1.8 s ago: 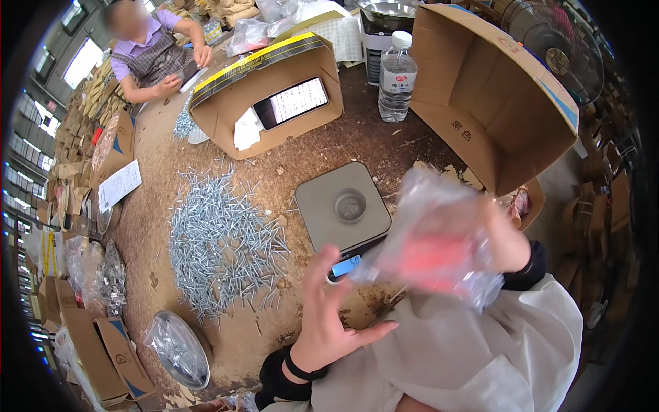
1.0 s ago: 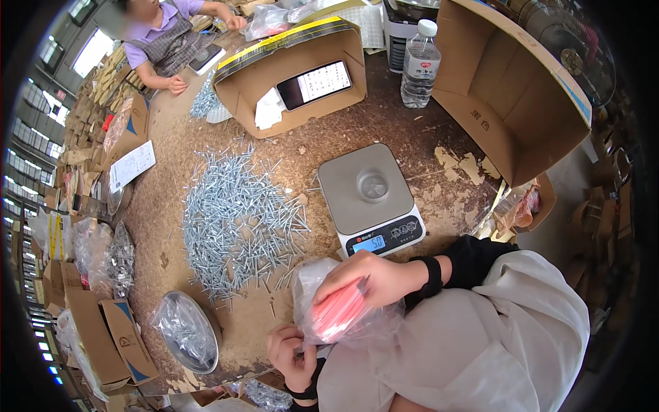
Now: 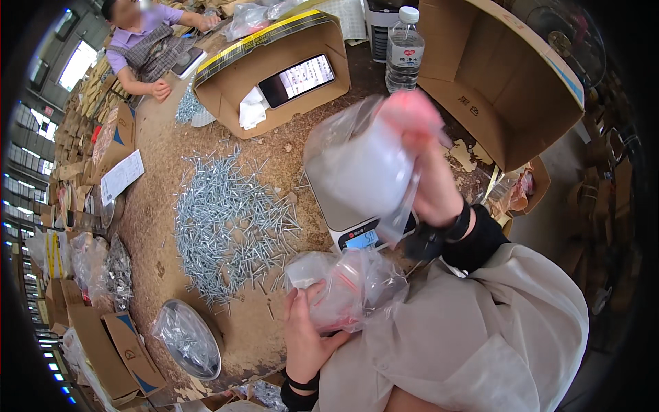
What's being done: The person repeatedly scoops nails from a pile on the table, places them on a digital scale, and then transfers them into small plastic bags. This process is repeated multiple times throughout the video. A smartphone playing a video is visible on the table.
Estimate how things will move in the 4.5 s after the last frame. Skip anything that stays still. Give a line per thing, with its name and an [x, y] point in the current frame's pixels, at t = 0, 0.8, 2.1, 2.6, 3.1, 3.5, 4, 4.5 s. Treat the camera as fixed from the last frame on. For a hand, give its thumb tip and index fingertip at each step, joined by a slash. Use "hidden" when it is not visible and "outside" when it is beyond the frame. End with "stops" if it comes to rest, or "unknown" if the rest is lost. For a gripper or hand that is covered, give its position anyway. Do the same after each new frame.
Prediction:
large clear plastic bag: [347, 288] [348, 287] [370, 300] [369, 303] [368, 319] [386, 311] [483, 147] [471, 106]
stack of red-edged zip bags: [381, 149] [361, 100] [363, 106] stops
small clear zip bag: hidden hidden hidden hidden [343, 266] [378, 252] [253, 262] [261, 251]
left hand: [350, 328]/[306, 284] [350, 328]/[330, 290] [369, 330]/[362, 320] [367, 355]/[359, 328] [361, 319]/[344, 274] [370, 323]/[364, 269] [234, 351]/[224, 271] [265, 335]/[244, 259]
right hand: [402, 133]/[379, 113] [364, 125]/[348, 104] [390, 307]/[370, 303] [407, 304]/[378, 284] [390, 316]/[371, 313] [391, 325]/[382, 320] [514, 131]/[504, 118] [465, 135]/[460, 103]

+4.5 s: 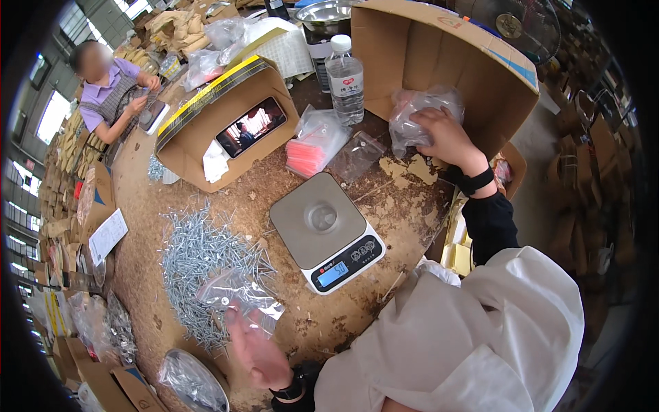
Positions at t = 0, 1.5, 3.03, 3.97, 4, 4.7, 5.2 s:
small clear zip bag: [240, 299] [354, 326] [340, 351] [301, 323] [289, 319] [265, 310] [248, 303]
small clear plastic cup: [320, 216] [320, 216] [320, 216] [320, 216] [320, 216] [322, 215] [313, 232]
left hand: [255, 372]/[228, 307] [361, 339]/[351, 334] [342, 331]/[343, 334] [325, 325]/[311, 299] [310, 316]/[296, 298] [261, 275]/[244, 260] [242, 276]/[232, 264]
right hand: [422, 148]/[413, 117] [358, 325]/[348, 309] [349, 340]/[317, 355] [342, 308]/[312, 292] [341, 294]/[305, 272] [334, 233]/[304, 189] [327, 248]/[291, 205]

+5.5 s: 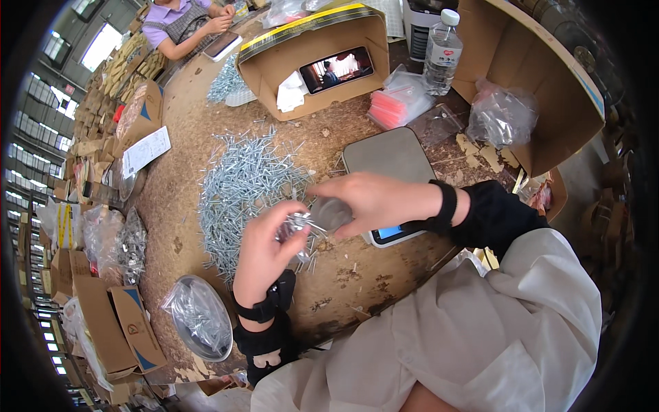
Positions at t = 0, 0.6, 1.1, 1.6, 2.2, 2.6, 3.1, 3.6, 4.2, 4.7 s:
small clear zip bag: [288, 231] [264, 231] [259, 227] [262, 222] [265, 251] [276, 259] [347, 246] [339, 248] [349, 252] [344, 251]
small clear plastic cup: [331, 213] [373, 177] [386, 164] stops
handful of silver nails: [299, 221] [373, 178] [386, 164] stops
left hand: [307, 230]/[303, 210] [276, 215]/[267, 212] [265, 213]/[257, 211] [270, 210]/[258, 206] [245, 227]/[254, 220] [265, 245]/[230, 209] [327, 251]/[314, 237] [348, 257]/[307, 246] [366, 240]/[346, 218] [365, 243]/[347, 230]
right hand: [342, 234]/[309, 190] [380, 196]/[350, 144] [434, 173]/[425, 113] [436, 174]/[424, 142] [393, 159]/[398, 154] [337, 181]/[318, 159] [369, 246]/[344, 219] [380, 252]/[359, 238] [386, 275]/[372, 259] [406, 187]/[387, 123]

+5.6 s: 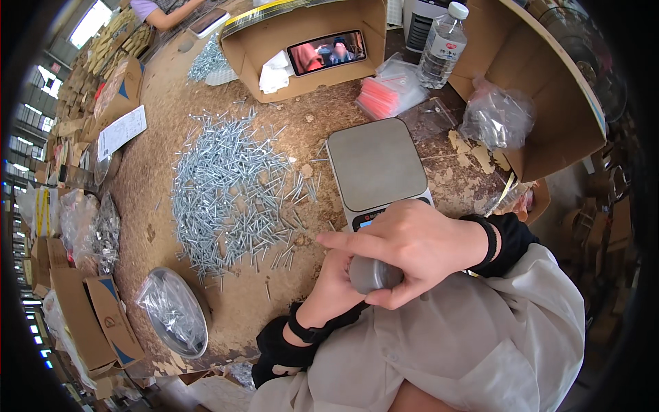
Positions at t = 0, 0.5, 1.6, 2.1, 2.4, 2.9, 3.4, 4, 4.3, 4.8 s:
small clear zip bag: [343, 258] [355, 264] [389, 270] [366, 287] [183, 298] [177, 311] stops
small clear plastic cup: [373, 274] [381, 158] [384, 146] [384, 146] [384, 146] [384, 146] [384, 146] [363, 153] [331, 187] [287, 235]
handful of silver nails: [363, 233] [353, 269] [398, 269] [367, 286] [186, 300] [177, 316] stops
handful of silver nails: hidden hidden hidden hidden hidden hidden hidden [258, 224] [274, 236] [276, 237]
left hand: [397, 280]/[386, 240] [366, 272]/[352, 204] [376, 281]/[370, 280] [349, 292]/[346, 284] [154, 338]/[156, 319] [229, 261]/[220, 238] [253, 235]/[249, 209] [271, 237]/[265, 217] [283, 252]/[274, 227] [280, 240]/[277, 225]
right hand: [374, 291]/[325, 236] [390, 193]/[380, 142] [381, 280]/[385, 272] [395, 281]/[401, 278] [412, 204]/[416, 196] [550, 354]/[538, 364] [530, 348]/[519, 364] [372, 174]/[347, 132] [329, 248]/[305, 221] [297, 249]/[266, 213]

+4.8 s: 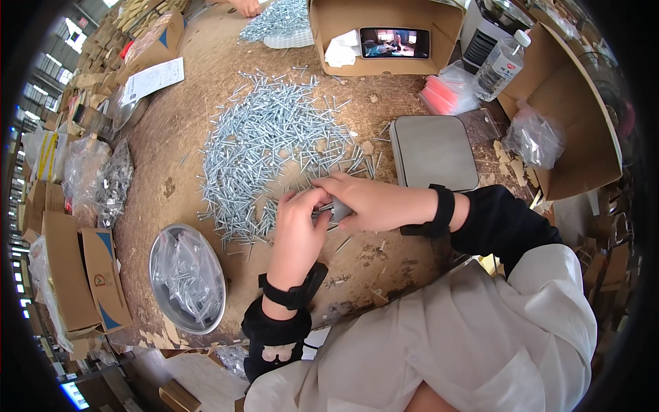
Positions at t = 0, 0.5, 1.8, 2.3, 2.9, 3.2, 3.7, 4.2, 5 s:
small clear zip bag: [481, 125] [481, 125] [464, 129] [463, 131] [464, 130] [462, 132] [471, 126] [475, 203] [459, 223]
small clear plastic cup: [336, 209] [392, 171] [429, 157] stops
handful of silver nails: [325, 209] [385, 170] [430, 156] stops
left hand: [325, 214]/[325, 197] [302, 194]/[297, 181] [419, 162]/[404, 152] [422, 158]/[413, 154] [385, 152]/[375, 149] [275, 170]/[268, 174] [330, 167]/[321, 153] [453, 221]/[435, 163] [438, 252]/[433, 238]
right hand: [342, 226]/[315, 183] [395, 202]/[371, 151] [465, 139]/[475, 140] [460, 145]/[471, 139] [462, 145]/[472, 143] [463, 146]/[471, 147] [472, 138]/[476, 142] [489, 216]/[491, 207] [484, 220]/[463, 209]

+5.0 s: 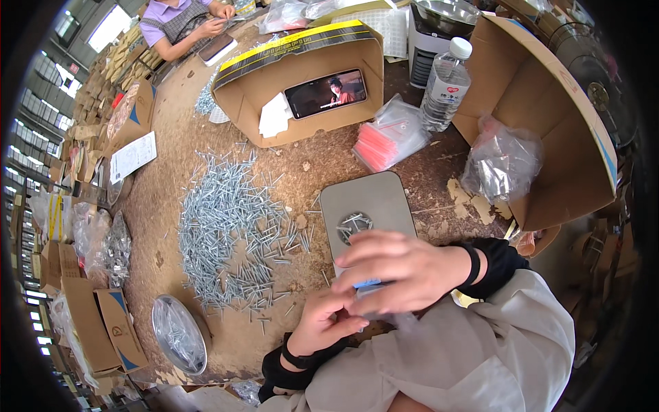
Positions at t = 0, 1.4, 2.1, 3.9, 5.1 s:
small clear zip bag: [377, 301] [328, 294] [362, 309] [362, 318] [329, 304]
small clear plastic cup: [355, 228] [356, 228] [376, 314] [372, 218] [372, 218]
handful of silver nails: [354, 227] [355, 228] [362, 310] [361, 320] [323, 307]
left hand: [366, 321]/[360, 309] [359, 307]/[338, 280] [392, 322]/[391, 283] [366, 332]/[374, 292] [306, 311]/[298, 312]
right hand: [380, 313]/[362, 299] [372, 246]/[341, 195] [385, 331]/[331, 292] [373, 327]/[373, 315] [386, 300]/[397, 295]

